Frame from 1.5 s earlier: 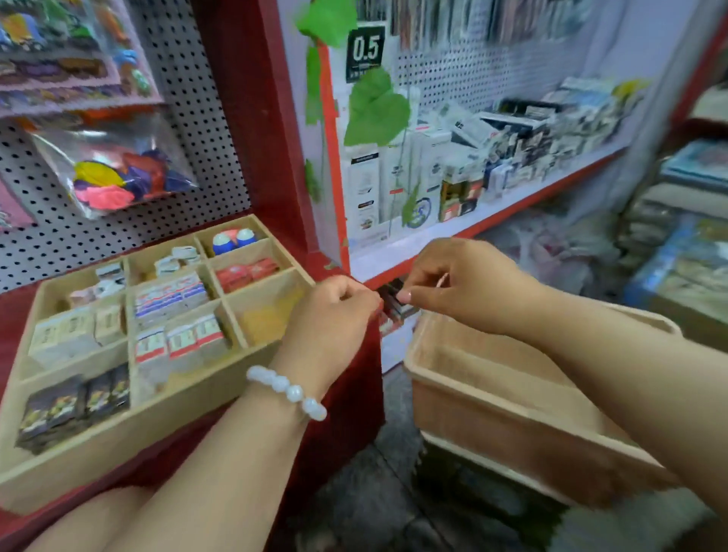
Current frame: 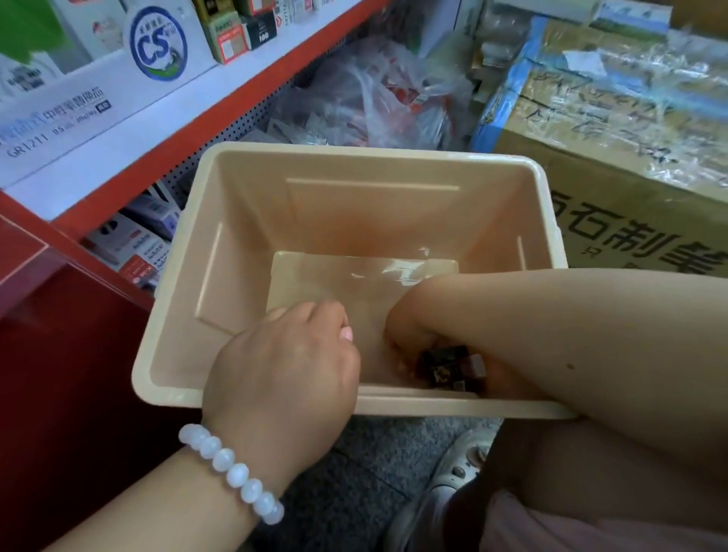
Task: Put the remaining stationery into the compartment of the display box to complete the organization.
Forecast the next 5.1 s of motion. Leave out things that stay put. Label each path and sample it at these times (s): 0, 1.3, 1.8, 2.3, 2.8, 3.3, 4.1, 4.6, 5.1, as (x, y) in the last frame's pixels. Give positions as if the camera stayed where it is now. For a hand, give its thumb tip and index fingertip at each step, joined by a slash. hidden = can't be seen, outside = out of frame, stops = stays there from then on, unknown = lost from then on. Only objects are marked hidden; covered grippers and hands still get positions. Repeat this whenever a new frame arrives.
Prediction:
black patterned eraser: hidden hidden hidden hidden hidden hidden (352, 228) (290, 231) (293, 253)
black patterned eraser: hidden hidden hidden hidden (445, 366) (394, 349) (335, 274) (265, 269) (268, 287)
red eraser: hidden (437, 372) (427, 373) (427, 375) (417, 370) (366, 353) (320, 225) (258, 219) (262, 243)
white eraser with red-striped sleeve: (474, 365) (486, 373) (486, 372) (482, 371) (455, 352) (411, 345) (357, 256) (291, 255) (293, 274)
left hand: (336, 328)/(335, 349) (340, 310)/(336, 323) (343, 307)/(339, 321) (342, 306)/(337, 324) (342, 303)/(339, 318) (345, 304)/(341, 320) (305, 201)/(362, 198) (263, 189)/(292, 196) (268, 212)/(292, 222)
right hand: (406, 370)/(410, 360) (410, 361)/(447, 368) (422, 375)/(446, 379) (417, 372)/(451, 372) (411, 372)/(429, 374) (363, 348)/(376, 362) (310, 133)/(311, 220) (315, 232)/(325, 284) (306, 364)/(318, 376)

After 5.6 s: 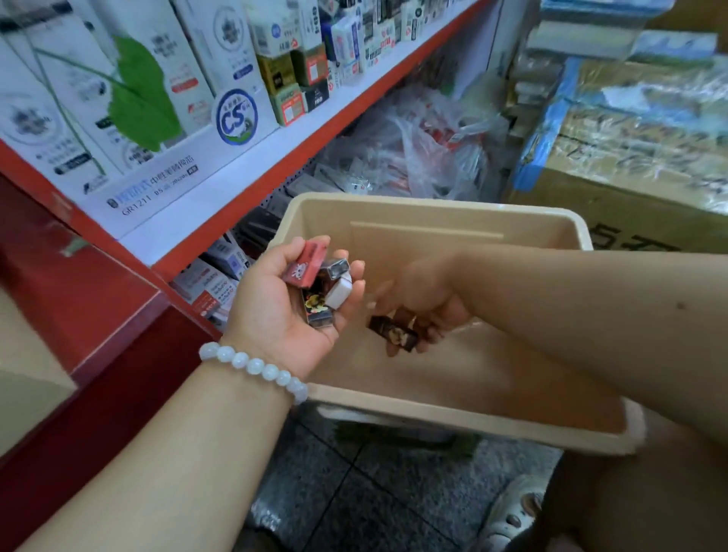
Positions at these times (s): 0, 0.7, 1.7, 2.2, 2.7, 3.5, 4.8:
black patterned eraser: (394, 332) (139, 304) outside outside outside stops
black patterned eraser: (334, 271) outside hidden hidden hidden outside outside
black patterned eraser: (316, 306) outside hidden hidden hidden outside outside
red eraser: (305, 264) outside hidden hidden hidden hidden hidden
white eraser with red-striped sleeve: (338, 291) outside hidden hidden outside outside outside
left hand: (311, 236)/(338, 238) outside unknown
right hand: (371, 310)/(378, 325) (100, 398)/(92, 281) outside outside unknown

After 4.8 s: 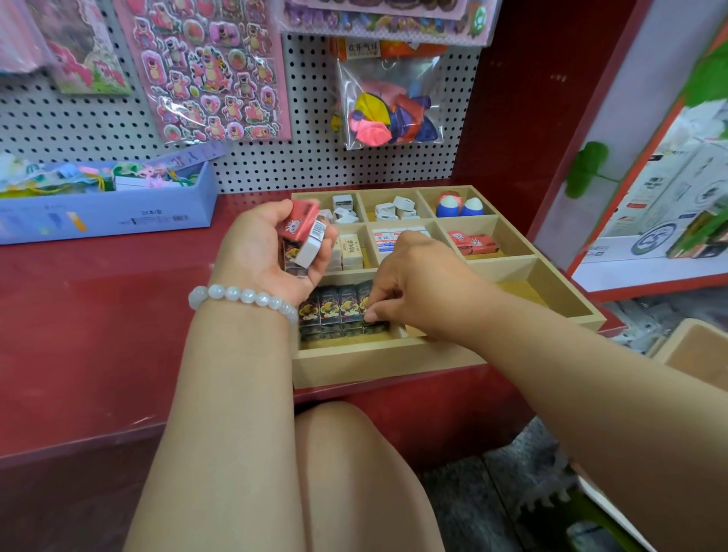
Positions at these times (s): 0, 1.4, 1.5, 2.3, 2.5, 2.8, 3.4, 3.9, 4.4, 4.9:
black patterned eraser: (293, 259) (338, 259) (339, 262) (353, 274) (360, 280) (361, 265) (367, 241) (379, 232) (376, 228) (361, 239)
red eraser: (298, 220) (347, 228) (349, 231) (388, 235) (401, 248) (489, 208) (477, 241) (470, 243) (477, 240) (485, 237)
white eraser with red-striped sleeve: (309, 247) (436, 279) (428, 279) (437, 281) stops
left hand: (297, 204)/(324, 207) (351, 216)/(370, 228) (354, 218)/(373, 228) (389, 227)/(398, 238) (402, 235)/(410, 242) (365, 250)/(381, 229) (364, 256)/(381, 223) (377, 242)/(379, 221) (376, 222)/(378, 223) (352, 218)/(352, 225)
right hand: (357, 312)/(363, 309) (431, 258)/(432, 259) (425, 279)/(427, 261) (419, 249)/(410, 197) (416, 257)/(400, 224) (498, 212)/(501, 197) (496, 239)/(492, 233) (487, 241)/(484, 237) (375, 258)/(369, 200) (356, 256)/(363, 223)

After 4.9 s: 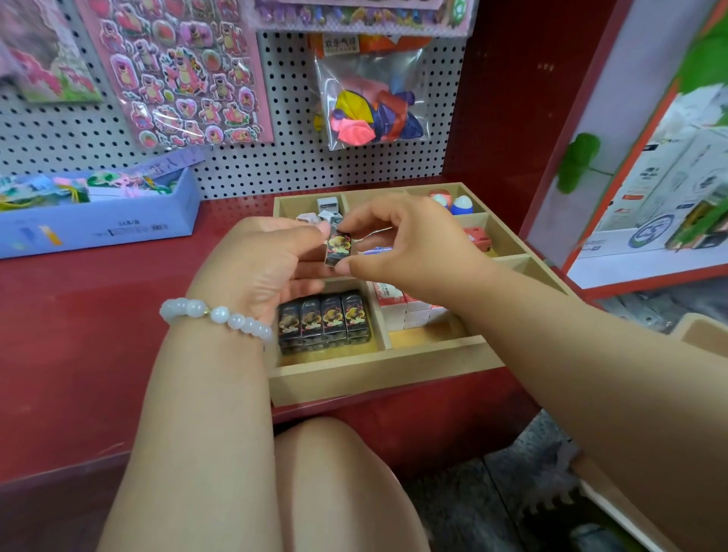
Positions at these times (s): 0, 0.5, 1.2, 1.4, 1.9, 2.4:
black patterned eraser: (338, 247) (313, 291) (283, 317) (306, 318) (306, 318) hidden
wooden compartment display box: (409, 280) (409, 280) (409, 280) (409, 280) (429, 269) (436, 258)
left hand: (331, 224)/(331, 230) (279, 246)/(292, 251) (278, 242)/(284, 250) (277, 229)/(287, 242) (339, 242)/(332, 251) (404, 272)/(343, 252)
right hand: (334, 264)/(341, 230) (312, 317)/(318, 285) (284, 333)/(291, 313) (322, 310)/(337, 301) (440, 330)/(449, 277) (466, 282)/(465, 274)

